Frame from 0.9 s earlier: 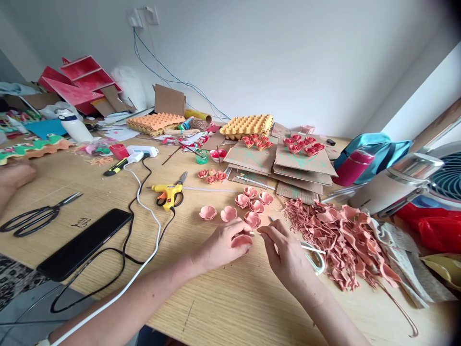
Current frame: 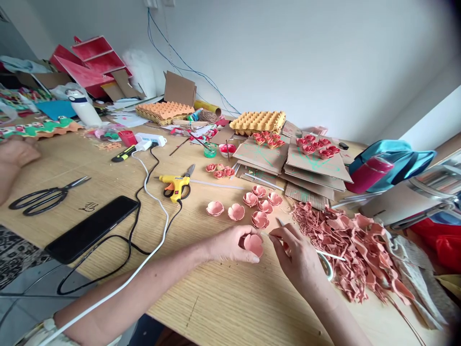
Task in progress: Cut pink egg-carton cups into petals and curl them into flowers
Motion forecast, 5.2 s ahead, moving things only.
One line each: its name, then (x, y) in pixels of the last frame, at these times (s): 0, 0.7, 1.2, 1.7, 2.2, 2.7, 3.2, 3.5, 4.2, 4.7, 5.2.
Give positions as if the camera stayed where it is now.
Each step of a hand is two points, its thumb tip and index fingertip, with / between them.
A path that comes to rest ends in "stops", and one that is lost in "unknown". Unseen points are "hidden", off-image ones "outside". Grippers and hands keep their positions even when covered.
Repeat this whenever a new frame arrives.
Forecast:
thin wooden stick: (319, 252) (314, 257) (317, 258) (316, 263) (316, 262) (314, 259) (315, 254) (315, 255) (317, 254) (320, 252) (317, 254)
left hand: (261, 265)/(261, 245) (264, 265)/(268, 239) (264, 244)/(271, 239) (263, 238)/(271, 238) (263, 256)/(271, 238) (255, 246)/(264, 249) (258, 243)/(267, 247) (253, 242)/(267, 240) (254, 239)/(268, 239) (260, 239)/(269, 235) (256, 237)/(262, 238)
right hand: (274, 238)/(271, 242) (267, 246)/(256, 237) (269, 245)/(257, 238) (267, 246)/(256, 241) (268, 245)/(259, 243) (266, 247)/(254, 243) (267, 245)/(259, 247) (266, 244)/(257, 242) (268, 242)/(260, 240) (268, 244)/(263, 247) (270, 240)/(261, 237)

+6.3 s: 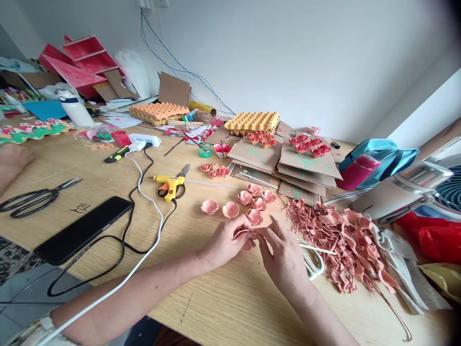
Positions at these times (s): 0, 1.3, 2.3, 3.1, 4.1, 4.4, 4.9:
left hand: (252, 233)/(253, 237) (250, 236)/(252, 238) (248, 233)/(252, 234) (248, 234)/(252, 233) (259, 242)/(263, 226) (254, 241)/(260, 231) (253, 233)/(259, 232)

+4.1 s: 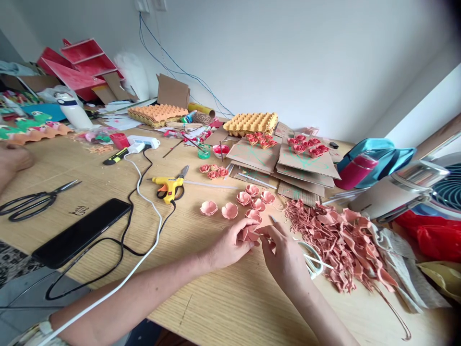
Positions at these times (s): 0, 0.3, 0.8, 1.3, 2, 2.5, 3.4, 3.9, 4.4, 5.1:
left hand: (258, 243)/(262, 226) (253, 241)/(259, 231) (252, 234)/(258, 232) (254, 233)/(256, 231) (252, 230)/(258, 226) (252, 230)/(258, 226) (253, 229)/(252, 233) (254, 229)/(252, 233) (254, 230)/(252, 236) (249, 233)/(250, 236)

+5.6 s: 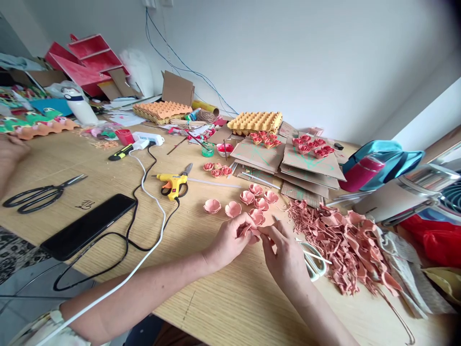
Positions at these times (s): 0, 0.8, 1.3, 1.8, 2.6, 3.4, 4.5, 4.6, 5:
left hand: (252, 232)/(254, 233) (254, 233)/(254, 232) (255, 233)/(254, 232) (259, 230)/(259, 230) (257, 240)/(264, 227) (255, 233)/(259, 230) stops

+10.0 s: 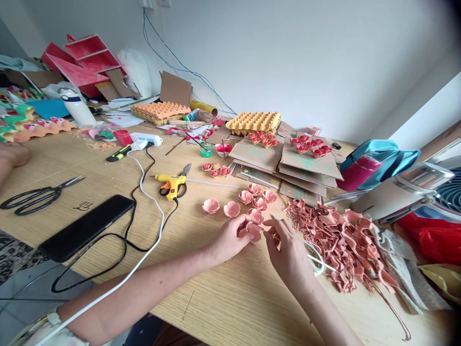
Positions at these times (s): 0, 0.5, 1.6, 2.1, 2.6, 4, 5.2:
left hand: (260, 235)/(259, 227) (260, 238)/(261, 227) (252, 235)/(257, 229) (256, 230)/(255, 230) (258, 231)/(251, 233) (259, 229)/(254, 235) (256, 231)/(253, 236)
right hand: (270, 233)/(263, 227) (266, 235)/(261, 237) (263, 237)/(254, 235) stops

